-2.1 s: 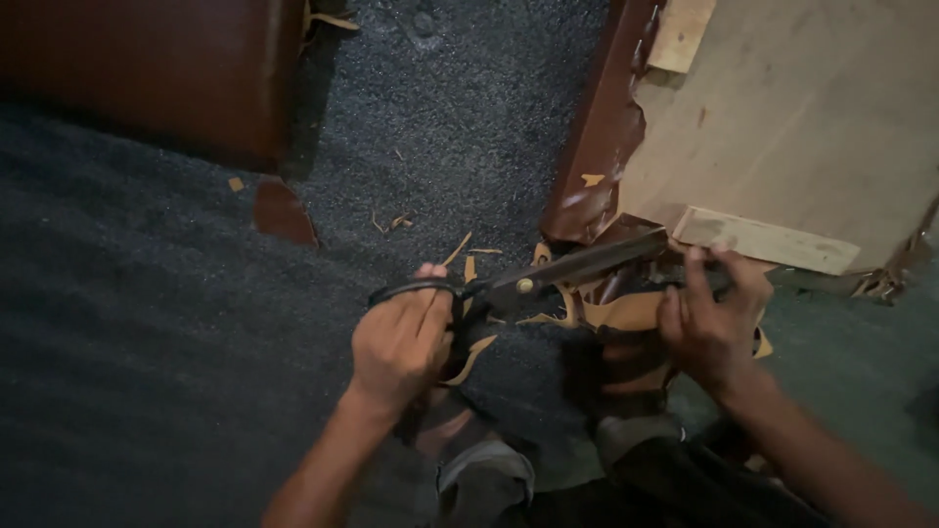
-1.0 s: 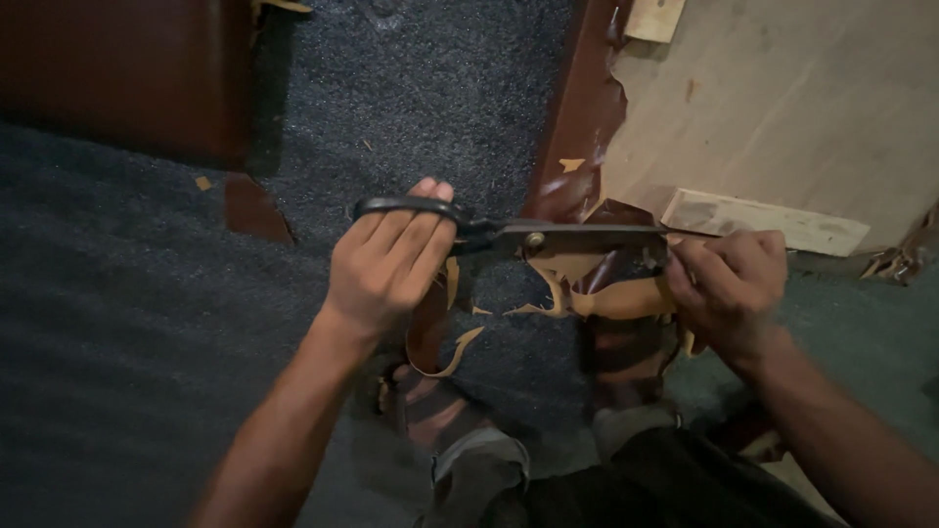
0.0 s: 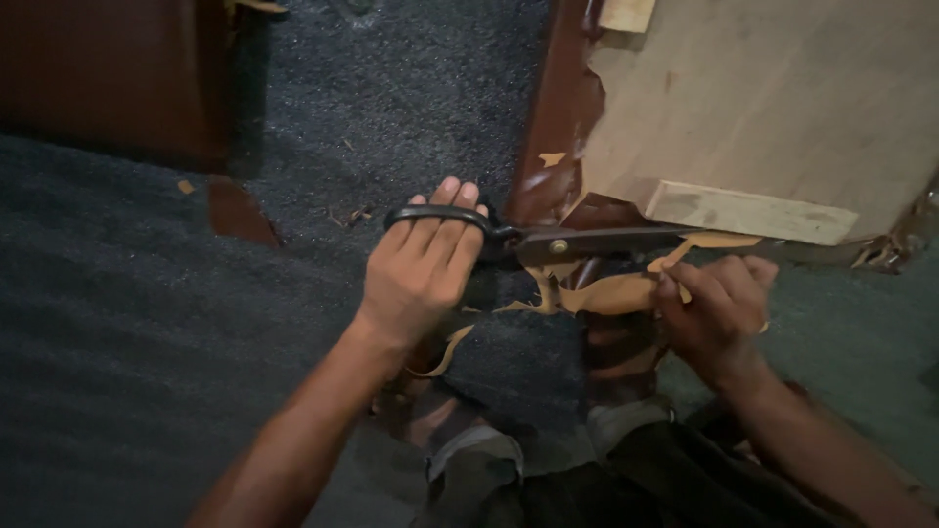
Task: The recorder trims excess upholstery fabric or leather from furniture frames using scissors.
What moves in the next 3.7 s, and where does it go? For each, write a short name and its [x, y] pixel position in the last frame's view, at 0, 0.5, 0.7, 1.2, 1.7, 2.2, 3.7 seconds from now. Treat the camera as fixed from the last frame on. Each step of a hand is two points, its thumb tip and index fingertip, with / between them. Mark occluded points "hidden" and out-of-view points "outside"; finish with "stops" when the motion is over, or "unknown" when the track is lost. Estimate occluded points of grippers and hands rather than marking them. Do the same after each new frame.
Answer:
large black-handled scissors: [555, 246] [575, 249] [576, 244] [592, 254] [605, 257] [612, 256] [543, 276]
thin tan leather strip: [694, 243] [700, 247] [695, 246] [697, 254] [690, 268] hidden hidden
left hand: [469, 231]/[477, 210] [488, 236]/[495, 212] [488, 231]/[492, 216] [504, 254]/[506, 243] [519, 260]/[519, 251] [523, 263]/[522, 261] [463, 293]/[473, 269]
right hand: [664, 276]/[672, 273] [657, 281]/[665, 280] [656, 279]/[664, 281] [657, 293]/[666, 295] [649, 302]/[658, 307] [616, 335]/[626, 339] [743, 237]/[751, 253]

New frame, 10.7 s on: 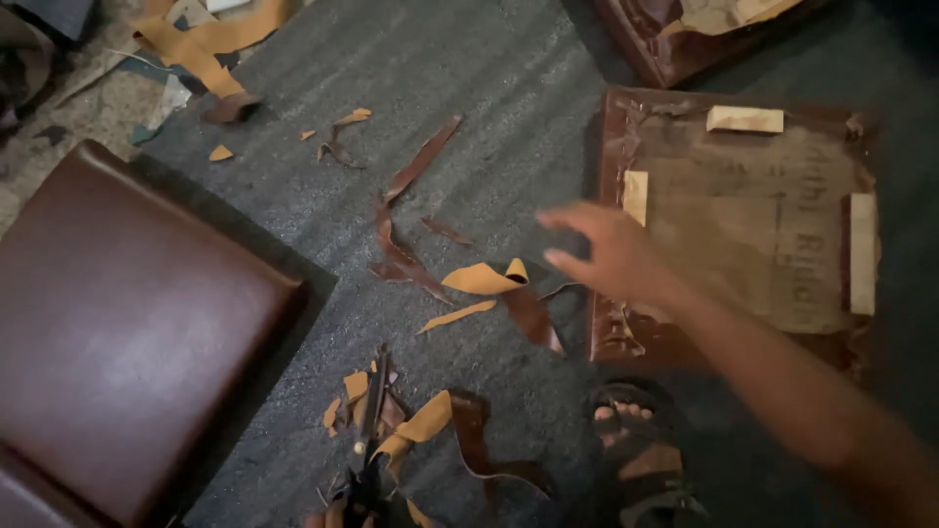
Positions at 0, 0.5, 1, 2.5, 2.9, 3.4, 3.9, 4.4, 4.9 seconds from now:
large black-handled scissors: hidden hidden [427, 456] [541, 228] [540, 243] [551, 227] [530, 222] [543, 202] [557, 249]
brown cushion with printed backing and wood blocks: [738, 232] [793, 223] [800, 227] [712, 220] stops
right hand: [556, 256]/[548, 218] [651, 381]/[650, 324] [654, 385]/[657, 377] [649, 178]/[646, 171] [637, 185]/[631, 180] [641, 197]/[638, 185] [703, 177]/[711, 170] [675, 175]/[670, 155] [643, 178]/[643, 176]

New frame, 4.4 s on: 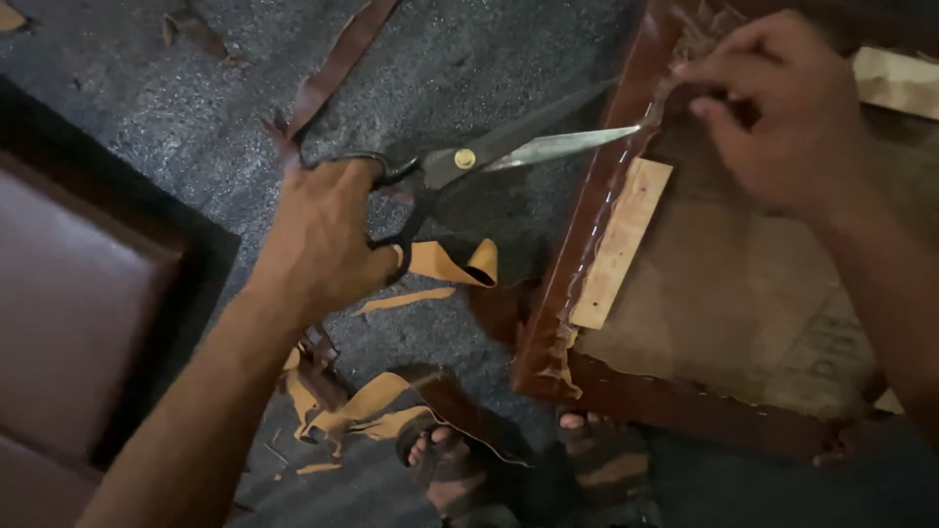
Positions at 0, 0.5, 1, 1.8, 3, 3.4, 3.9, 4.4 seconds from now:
large black-handled scissors: [467, 158] [481, 254] [491, 234] [482, 224] [531, 286] [415, 329] [466, 394] [425, 320]
brown cushion with printed backing and wood blocks: [763, 235] [763, 235] [763, 235] [763, 235] [739, 207] [739, 276] [791, 67] [679, 110]
left hand: [380, 251]/[374, 177] [441, 364]/[411, 309] [429, 326]/[419, 294] [419, 315]/[406, 269] [540, 395]/[509, 356] [473, 413]/[420, 395] [517, 375]/[476, 360] [509, 354]/[474, 342]
right hand: [692, 107]/[689, 68] [632, 118]/[633, 112] [631, 126]/[630, 113] [620, 106]/[628, 97] [933, 233]/outside [928, 258]/[845, 262] [783, 405]/[795, 361] [781, 191]/[801, 167]

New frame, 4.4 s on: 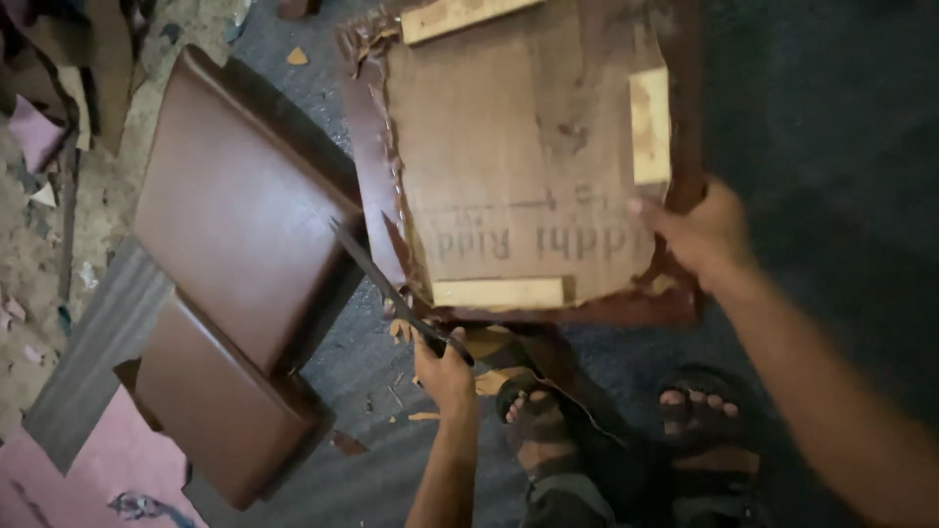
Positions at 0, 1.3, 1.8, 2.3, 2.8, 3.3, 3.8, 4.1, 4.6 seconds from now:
large black-handled scissors: [399, 301] [443, 300] [453, 278] [448, 327] [473, 335] [420, 275] [422, 288] [449, 293] [449, 299]
brown cushion with printed backing and wood blocks: [525, 154] [593, 133] stops
left hand: [460, 329]/[438, 320] [382, 324]/[387, 297] [390, 278]/[396, 262] [407, 360]/[401, 334] [430, 376]/[421, 343] [345, 270]/[353, 254] [355, 296]/[354, 290] [383, 317]/[388, 297] [396, 334]/[398, 301]
right hand: [637, 206]/[668, 187] [570, 286]/[572, 279] [569, 284]/[571, 278] [606, 266]/[606, 254] [610, 310]/[613, 293] [603, 316]/[611, 287] [607, 316]/[615, 288] [603, 317]/[612, 290] [607, 321]/[620, 292]

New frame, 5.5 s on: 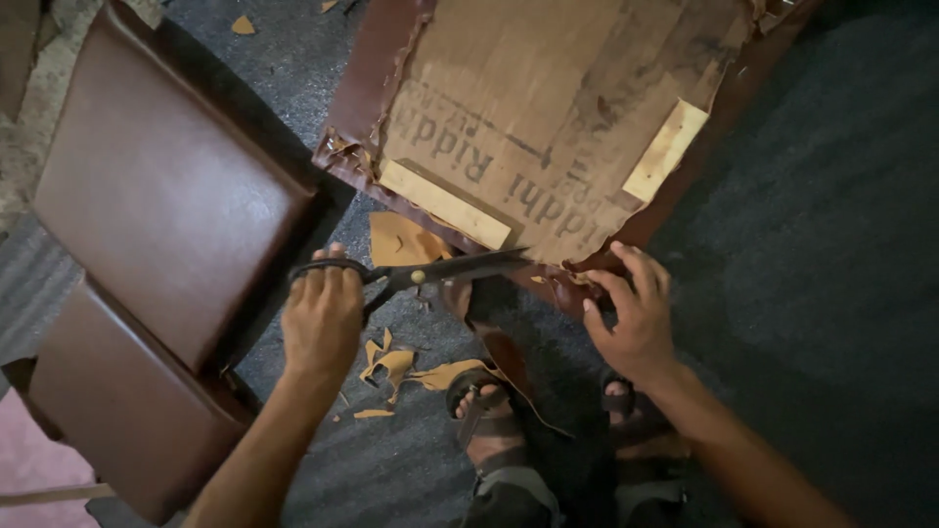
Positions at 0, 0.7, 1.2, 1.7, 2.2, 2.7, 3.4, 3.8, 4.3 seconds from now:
large black-handled scissors: [417, 276] [401, 274] [411, 342] [416, 329] [436, 305] [440, 321] [461, 296] [491, 291] [520, 305]
left hand: [345, 289]/[343, 263] [323, 291]/[320, 275] [364, 395]/[356, 361] [366, 370]/[360, 341] [377, 338]/[378, 305] [396, 368]/[388, 331] [403, 334]/[409, 292] [429, 308]/[431, 294] [463, 340]/[461, 308]
right hand: [591, 303]/[594, 273] [594, 303]/[596, 275] [530, 267]/[528, 256] [537, 278]/[535, 273] [538, 280]/[536, 273] [646, 263]/[639, 250] [616, 285]/[619, 263] [635, 292]/[642, 271] [601, 316]/[605, 292]

